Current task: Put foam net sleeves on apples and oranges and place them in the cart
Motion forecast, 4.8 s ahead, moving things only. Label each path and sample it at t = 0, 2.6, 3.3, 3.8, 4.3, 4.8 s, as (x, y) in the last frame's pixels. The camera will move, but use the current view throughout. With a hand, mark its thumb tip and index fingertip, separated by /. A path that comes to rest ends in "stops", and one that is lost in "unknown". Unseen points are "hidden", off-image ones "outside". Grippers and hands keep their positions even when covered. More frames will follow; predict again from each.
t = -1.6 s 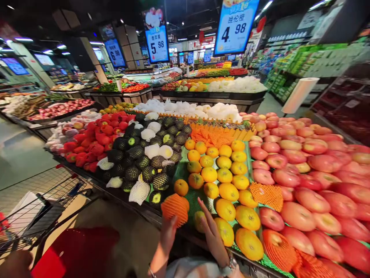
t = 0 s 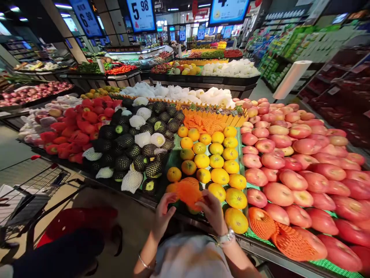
orange foam net sleeve: (188, 192) (162, 218) (164, 221) (138, 209) (151, 198) (157, 198)
left hand: (173, 203)/(174, 194) (164, 220)/(164, 210) unknown
right hand: (199, 198)/(202, 199) (170, 215)/(170, 203) (175, 218)/(170, 208) (194, 188)/(193, 181) (167, 180)/(170, 169) (181, 173)/(171, 175)

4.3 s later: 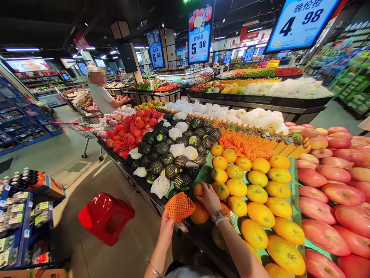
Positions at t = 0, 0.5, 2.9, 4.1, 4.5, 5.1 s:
orange foam net sleeve: (180, 207) (186, 209) hidden (193, 217) (204, 227) (206, 223)
orange: (199, 190) (203, 195) hidden (197, 215) (206, 226) (207, 223)
left hand: (176, 212)/(175, 201) (189, 221)/(188, 210) unknown
right hand: (195, 195)/(199, 184) (214, 192)/(202, 190) unknown

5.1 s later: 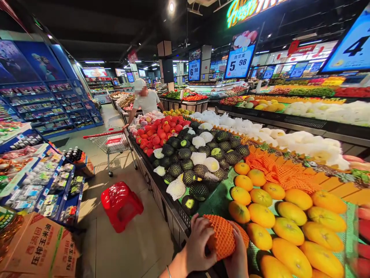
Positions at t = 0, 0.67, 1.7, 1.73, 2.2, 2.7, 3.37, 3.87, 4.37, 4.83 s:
orange foam net sleeve: (220, 236) (211, 233) hidden hidden hidden (219, 212) (216, 210) (211, 199) (213, 200) (217, 203)
orange: (221, 236) (213, 233) hidden hidden hidden (221, 211) (218, 210) (212, 198) (213, 199) (218, 201)
shopping cart with red handle: (111, 144) (111, 144) (99, 193) (99, 195) (98, 200) (102, 190) (110, 177) (115, 174) (120, 172) (140, 165)
left hand: (215, 249)/(215, 237) (216, 242)/(214, 222) (122, 201)/(109, 198) (115, 204)/(101, 201) (99, 224)/(97, 219) (91, 221)/(92, 213) (95, 204)/(90, 203) (99, 195)/(93, 194) (120, 199)/(106, 189) (187, 210)/(191, 200)

